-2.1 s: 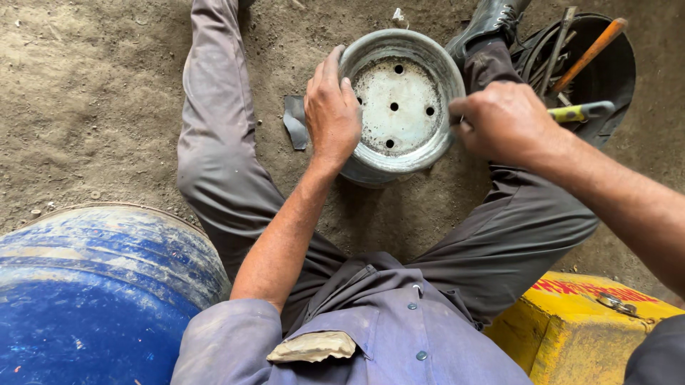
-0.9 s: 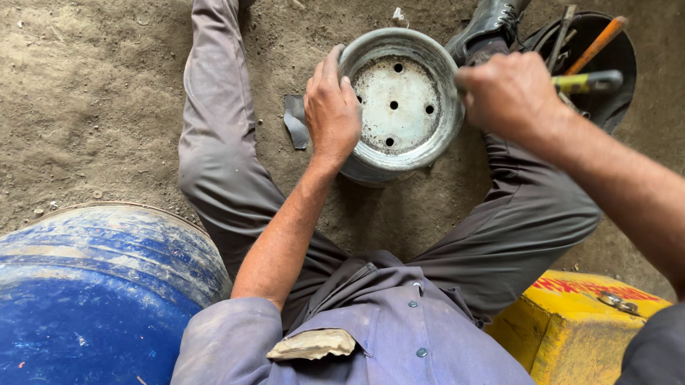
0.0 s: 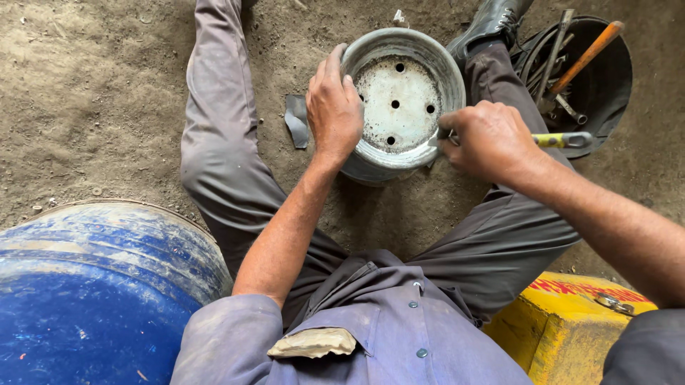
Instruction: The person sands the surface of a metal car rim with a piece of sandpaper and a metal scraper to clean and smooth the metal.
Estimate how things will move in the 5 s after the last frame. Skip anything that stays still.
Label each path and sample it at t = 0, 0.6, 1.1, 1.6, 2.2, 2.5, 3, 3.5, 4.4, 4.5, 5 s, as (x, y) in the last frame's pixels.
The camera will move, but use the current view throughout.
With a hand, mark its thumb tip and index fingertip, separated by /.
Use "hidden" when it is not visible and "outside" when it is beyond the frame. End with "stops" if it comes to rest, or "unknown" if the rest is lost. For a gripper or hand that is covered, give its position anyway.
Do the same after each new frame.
metal scraper with yellow-green and grey handle: (516, 139) (508, 152) (513, 143) (505, 148) (477, 169) (484, 180) (470, 189) (512, 161) (517, 150) (491, 176) (468, 187)
right hand: (450, 139)/(449, 131) (443, 144)/(442, 138) (443, 141)/(443, 135) (436, 148)/(435, 140) (422, 153)/(426, 144) (431, 160)/(435, 150) (432, 156)/(437, 157) (455, 129)/(459, 133) (460, 117)/(468, 122) (440, 147)/(443, 148) (442, 158)/(443, 155)

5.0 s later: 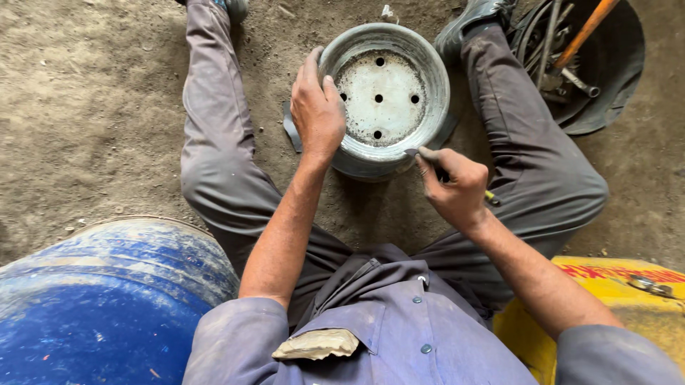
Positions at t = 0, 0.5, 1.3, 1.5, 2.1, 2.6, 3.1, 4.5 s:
metal scraper with yellow-green and grey handle: (453, 176) (456, 168) (500, 102) (503, 117) (508, 88) (520, 89) (481, 145) (455, 106)
left hand: (326, 79)/(315, 48) (328, 82)/(318, 52) (323, 79)/(313, 51) (325, 80)/(316, 50) (326, 81)/(316, 52) (329, 81)/(318, 52) (329, 80)/(318, 52) (340, 68)/(338, 41)
right hand: (424, 150)/(426, 146) (435, 147)/(437, 142) (446, 80)/(454, 84) (442, 112)/(453, 110) (449, 77)/(462, 81) (448, 83)/(454, 83) (418, 136)/(420, 131) (427, 93)/(445, 73)

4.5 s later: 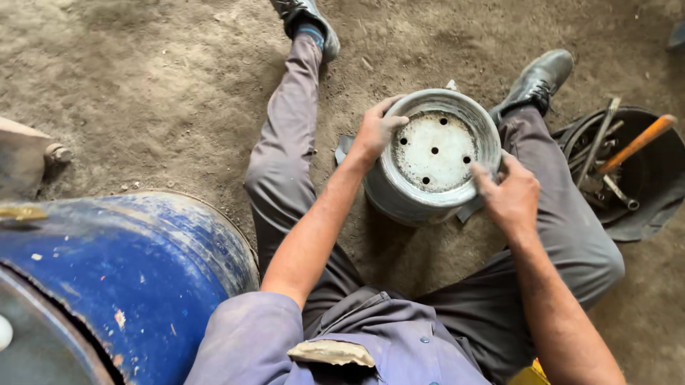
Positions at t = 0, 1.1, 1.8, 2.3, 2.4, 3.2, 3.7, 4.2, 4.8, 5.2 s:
round metal wheel rim: (437, 152) (437, 162) (439, 157) (442, 155) (441, 155) (447, 156) (447, 158) (442, 158) (443, 157) (455, 158)
metal scraper with yellow-green and grey handle: (502, 178) (555, 187) (550, 189) (548, 205) (546, 210) (548, 209) (541, 210) (552, 201) (542, 225) (518, 234)
left hand: (406, 119)/(410, 97) (404, 126)/(399, 106) (400, 123)/(397, 109) (402, 122)/(396, 105) (402, 122)/(398, 107) (402, 123)/(399, 109) (402, 123)/(398, 109) (405, 123)/(400, 107) stops
right hand: (479, 160)/(499, 148) (502, 160)/(518, 153) (504, 168)/(509, 169) (491, 182)/(494, 180) (495, 183)/(497, 183) (499, 186)/(504, 194) (491, 192)/(490, 190) (498, 194)/(491, 186) (491, 194)/(488, 196) (484, 199)/(482, 197)

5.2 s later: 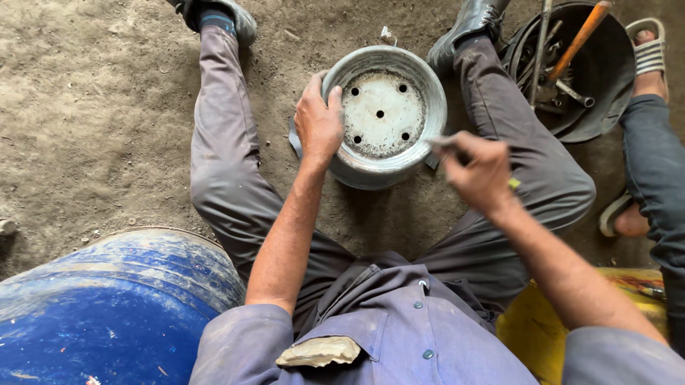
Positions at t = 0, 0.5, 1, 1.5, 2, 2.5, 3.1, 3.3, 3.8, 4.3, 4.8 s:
round metal wheel rim: (382, 114) (393, 111) (397, 114) (406, 106) (406, 106) (406, 106) (377, 116) stops
metal scraper with yellow-green and grey handle: (478, 167) (471, 165) (464, 161) (464, 163) (472, 156) (485, 148) (456, 180) (471, 156) (470, 175) (450, 180) (464, 182)
left hand: (336, 87)/(327, 73) (336, 86)/(329, 72) (338, 88)/(329, 73) (313, 80)/(308, 64) (437, 203)/(448, 173) (414, 211)/(435, 177) (327, 93)/(320, 68) (329, 88)/(322, 66) (330, 89)/(321, 68) (329, 91)/(318, 70) (328, 90)/(316, 72)
right hand: (436, 142)/(434, 141) (444, 140)/(439, 138) (448, 137)/(449, 138) (436, 140)/(439, 139) (446, 133)/(449, 134) (456, 122)/(460, 120) (432, 149)/(435, 149) (441, 136)/(445, 135) (435, 145)/(437, 144) (425, 171)/(426, 158) (420, 163)/(416, 154)

